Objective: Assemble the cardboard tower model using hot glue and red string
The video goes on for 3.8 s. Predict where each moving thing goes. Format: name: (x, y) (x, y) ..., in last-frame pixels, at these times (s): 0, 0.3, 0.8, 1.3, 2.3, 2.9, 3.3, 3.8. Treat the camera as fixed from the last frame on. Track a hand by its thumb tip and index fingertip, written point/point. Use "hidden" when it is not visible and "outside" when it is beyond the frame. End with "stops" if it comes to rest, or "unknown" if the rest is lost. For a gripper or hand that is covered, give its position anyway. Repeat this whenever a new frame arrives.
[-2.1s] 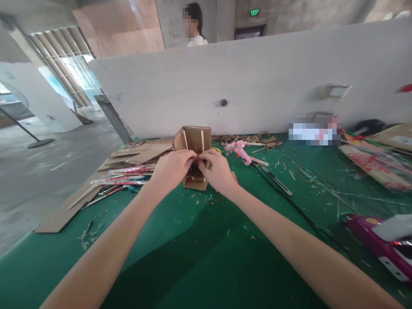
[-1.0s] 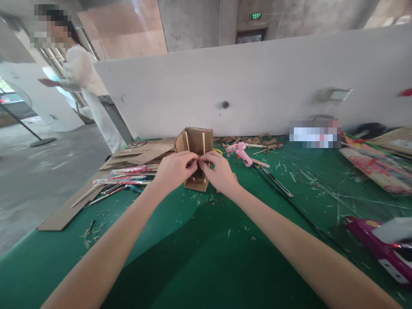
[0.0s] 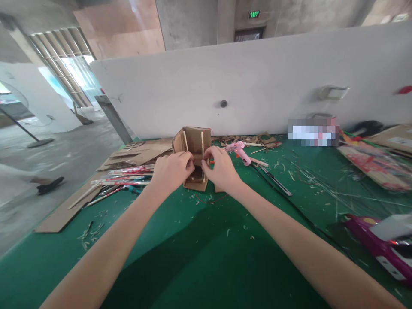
left hand: (188, 163)/(189, 164) (186, 163)/(185, 165) (184, 163)/(183, 166) (191, 166)/(189, 168) (187, 163)/(186, 168) (190, 150)/(163, 122) (183, 149)/(161, 127) (195, 163)/(197, 165)
right hand: (205, 161)/(203, 161) (207, 158)/(200, 161) (208, 158)/(201, 162) (207, 157)/(200, 160) (206, 157)/(201, 159) (206, 154)/(195, 155) stops

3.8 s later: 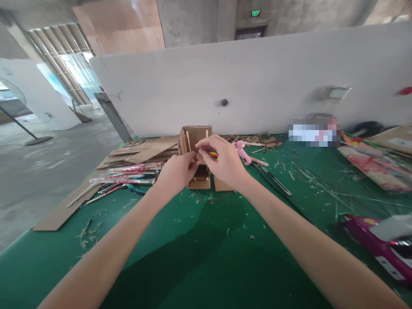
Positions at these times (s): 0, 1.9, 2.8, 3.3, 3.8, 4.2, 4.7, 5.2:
cardboard tower model: (196, 158) (200, 161) (202, 164) (201, 163) stops
pink hot glue gun: (241, 150) (241, 150) (233, 144) (227, 140) (226, 138) (224, 142) (222, 143) (220, 144)
left hand: (195, 163)/(197, 165) (193, 171)/(188, 137) (200, 182)/(192, 140) (201, 171)/(181, 128) (201, 176)/(186, 128) (199, 170)/(173, 123) (191, 147)/(192, 132) (194, 152)/(195, 138)
right hand: (206, 152)/(197, 152) (246, 153)/(258, 158) unknown

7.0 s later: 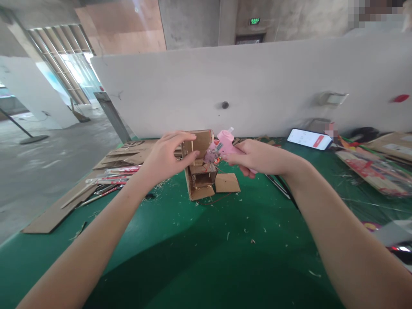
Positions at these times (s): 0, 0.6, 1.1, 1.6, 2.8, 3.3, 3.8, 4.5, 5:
pink hot glue gun: (223, 146) (224, 144) (227, 141) (234, 153) (229, 156) (228, 200) (223, 200) stops
right hand: (222, 158)/(242, 169) (223, 156)/(239, 166) (225, 154)/(243, 161) (237, 169)/(265, 167) (234, 172)/(258, 172) (238, 206)/(233, 200) (234, 207)/(232, 204) stops

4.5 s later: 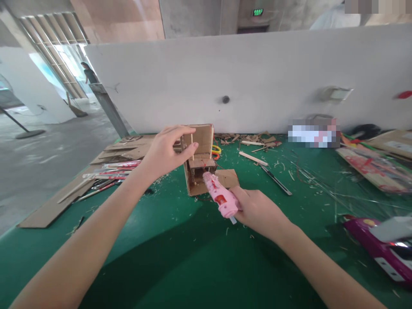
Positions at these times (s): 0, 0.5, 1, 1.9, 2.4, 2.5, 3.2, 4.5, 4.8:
cardboard tower model: (200, 160) (200, 161) (200, 161) (200, 161) (200, 161) (200, 161) (200, 161) (189, 171) (190, 185)
pink hot glue gun: (222, 196) (223, 195) (222, 199) (220, 198) (223, 198) (221, 198) (222, 203) (254, 202) (248, 206)
left hand: (195, 145)/(197, 133) (195, 146)/(197, 133) (195, 146)/(197, 134) (195, 146)/(196, 133) (195, 145)/(197, 134) (195, 145)/(197, 134) (195, 146)/(197, 134) (182, 130)/(182, 135) (188, 141)/(190, 151)
right hand: (232, 204)/(231, 201) (234, 203)/(232, 202) (235, 204)/(233, 204) (234, 202)/(231, 201) (237, 202)/(232, 200) (236, 202)/(232, 201) (237, 204)/(233, 204) (244, 205)/(241, 194) (241, 208)/(236, 195)

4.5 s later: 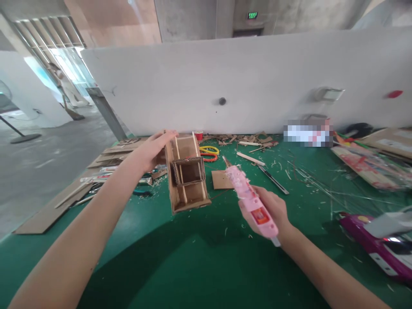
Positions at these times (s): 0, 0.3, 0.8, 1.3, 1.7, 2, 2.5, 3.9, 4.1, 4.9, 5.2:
cardboard tower model: (187, 173) (188, 186) (191, 191) stops
pink hot glue gun: (251, 202) (245, 206) (225, 209) (212, 212) (211, 214) stops
left hand: (179, 133)/(179, 137) (185, 143)/(188, 152) (190, 145)/(189, 154) (197, 145)/(192, 153) (199, 148)/(194, 154) (196, 152)/(194, 154) stops
right hand: (241, 205)/(238, 194) (238, 208)/(233, 195) (231, 215)/(226, 208) (229, 213)/(235, 217) (229, 213)/(236, 220) (230, 216)/(235, 223) (230, 215)/(235, 224) (234, 215)/(237, 224) (234, 215)/(237, 223) (231, 217)/(239, 224) (230, 217)/(239, 225)

